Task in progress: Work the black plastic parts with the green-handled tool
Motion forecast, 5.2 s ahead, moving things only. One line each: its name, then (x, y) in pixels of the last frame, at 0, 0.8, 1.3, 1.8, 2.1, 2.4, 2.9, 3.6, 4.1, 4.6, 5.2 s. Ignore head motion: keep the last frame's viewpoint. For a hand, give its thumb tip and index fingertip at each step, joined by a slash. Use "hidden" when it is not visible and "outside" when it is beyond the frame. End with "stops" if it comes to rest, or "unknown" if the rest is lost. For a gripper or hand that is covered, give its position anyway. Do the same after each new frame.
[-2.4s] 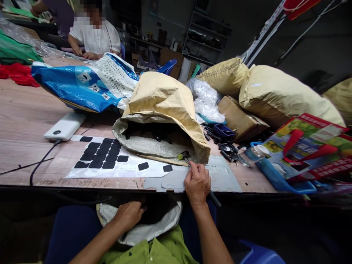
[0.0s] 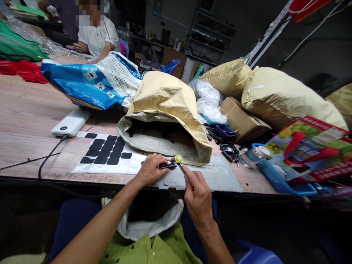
small mallet with yellow-green tip: (186, 176) (200, 175) stops
left hand: (168, 170)/(169, 166) (168, 161)/(164, 169) (168, 161)/(168, 165) (166, 159)/(170, 162) (165, 158)/(168, 163) (167, 161)/(166, 165) (166, 161)/(166, 163) (162, 158)/(165, 157) (147, 148)/(152, 150) (155, 150)/(158, 153) (155, 150)/(157, 153)
right hand: (188, 178)/(181, 167) (181, 160)/(178, 158) (175, 159)/(173, 160) (176, 164)/(173, 160) (171, 165)/(169, 161) (167, 169)/(165, 167) (167, 166)/(165, 168) (170, 168)/(167, 168) (148, 215)/(151, 205) (164, 136)/(169, 129) (169, 151)/(165, 144)

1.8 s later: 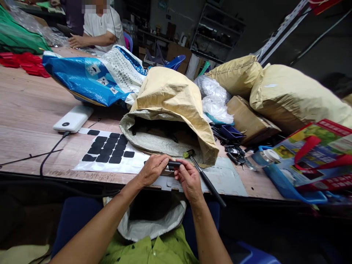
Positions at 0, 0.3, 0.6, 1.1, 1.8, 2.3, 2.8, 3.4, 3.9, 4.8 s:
black plastic part: hidden hidden hidden hidden hidden hidden hidden (168, 146) (167, 147) (169, 166)
left hand: (169, 159)/(174, 162) (169, 159)/(172, 163) (171, 162)/(170, 165) (169, 161)/(169, 163) (166, 158)/(169, 157) (150, 147)/(155, 149) (158, 149)/(161, 152) (158, 150)/(160, 153) (161, 153)/(163, 152) (172, 170)/(172, 164)
right hand: (180, 165)/(177, 160) (175, 166)/(172, 161) (170, 169)/(168, 167) (170, 167)/(169, 168) (174, 170)/(171, 169) (150, 217)/(153, 206) (168, 134)/(173, 128) (173, 151)/(169, 143) (169, 150)/(169, 147) (202, 167)/(201, 167)

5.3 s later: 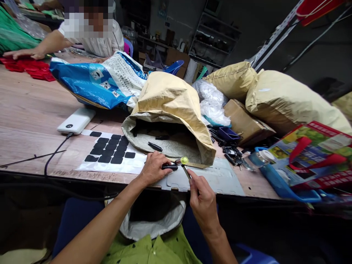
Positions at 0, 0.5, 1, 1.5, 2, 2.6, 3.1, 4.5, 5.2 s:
small mallet with yellow-green tip: (191, 178) (184, 178) (199, 170) stops
black plastic part: (155, 147) (155, 147) (155, 147) (155, 147) (155, 147) (158, 146) (170, 167) (170, 167) (175, 169)
left hand: (172, 171)/(171, 166) (171, 171)/(172, 165) (171, 168)/(172, 165) (172, 168)/(174, 168) (151, 210)/(152, 210) (155, 147)/(157, 144) (170, 171)/(172, 165) (169, 170)/(170, 165) (172, 170)/(174, 170)
right hand: (192, 182)/(187, 170) (187, 179)/(182, 169) (195, 162)/(193, 156) (194, 162)/(192, 156) (194, 162)/(193, 156) (194, 163)/(193, 156) (193, 162)/(193, 156) (197, 164)/(193, 156) (193, 162)/(191, 154)

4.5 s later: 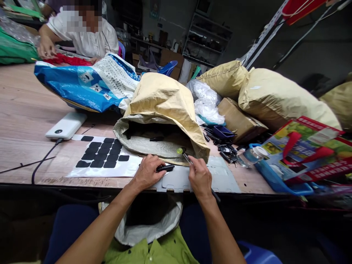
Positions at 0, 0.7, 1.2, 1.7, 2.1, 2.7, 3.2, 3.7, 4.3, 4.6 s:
small mallet with yellow-green tip: (195, 169) (194, 170) (194, 170) (194, 169) (194, 170) (194, 169) (193, 169) (190, 171) (181, 181) (192, 168)
black plastic part: (157, 139) (157, 139) (157, 139) (157, 139) (157, 139) (158, 138) (168, 165) (166, 167) stops
left hand: (165, 171)/(165, 166) (166, 171)/(168, 171) (148, 209)/(147, 212) (141, 209)/(144, 207) (155, 217)/(150, 221) (165, 142)/(162, 140) (169, 164)/(169, 161) (166, 169)/(167, 166) stops
right hand: (192, 164)/(188, 156) (189, 161)/(187, 154) (189, 162)/(187, 154) (189, 162)/(187, 154) (189, 162)/(187, 154) (189, 162)/(187, 154) (187, 160)/(188, 154) (191, 169)/(187, 161) (183, 179)/(178, 169) (189, 163)/(186, 155)

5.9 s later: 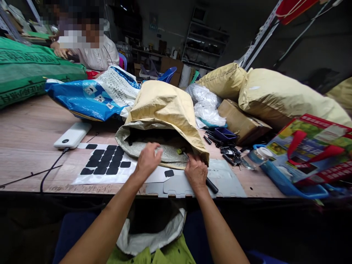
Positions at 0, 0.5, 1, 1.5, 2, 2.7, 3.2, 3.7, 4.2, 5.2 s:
small mallet with yellow-green tip: (196, 170) (195, 169) (196, 169) (196, 169) (195, 168) (196, 169) (189, 180) (178, 187) (197, 178) (196, 179)
bunch of black plastic parts: hidden hidden (167, 141) (163, 147) stops
black plastic part: hidden hidden hidden hidden (151, 154) (165, 173) (165, 172) (163, 173) (165, 166) hidden
left hand: (161, 151)/(160, 149) (156, 127)/(146, 128) (171, 141)/(165, 141) (148, 145)/(148, 141) (155, 159)/(158, 147) (166, 176)/(167, 171) (166, 175)/(168, 171) (166, 175)/(168, 171) (163, 162)/(164, 173) (153, 224)/(153, 222)
right hand: (189, 161)/(189, 154) (189, 161)/(188, 153) (188, 161)/(189, 154) (188, 160)/(188, 153) (189, 160)/(188, 153) (189, 160)/(189, 154) (189, 180)/(184, 170) (181, 184)/(174, 174) (190, 169)/(189, 164) (190, 170)/(189, 164)

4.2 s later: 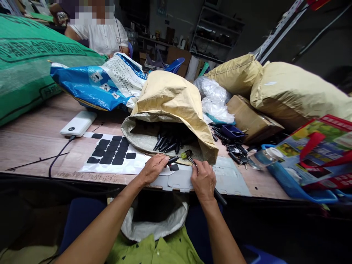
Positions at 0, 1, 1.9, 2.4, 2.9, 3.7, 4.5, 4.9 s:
small mallet with yellow-green tip: (201, 175) (201, 175) (201, 175) (193, 176) (184, 181) (201, 174) stops
black plastic part: (158, 144) (158, 144) (171, 169) (170, 168) (168, 167) (170, 163) hidden hidden
left hand: (168, 157)/(169, 167) (156, 215)/(156, 213) (173, 171)/(172, 167) (171, 171)/(171, 167) (171, 171)/(171, 167) (168, 157)/(167, 170) (154, 207)/(153, 209) (179, 186)/(178, 190)
right hand: (195, 165)/(194, 160) (195, 166)/(194, 160) (194, 166)/(193, 160) (194, 176)/(188, 164) (187, 179)/(180, 169) (196, 166)/(193, 159) stops

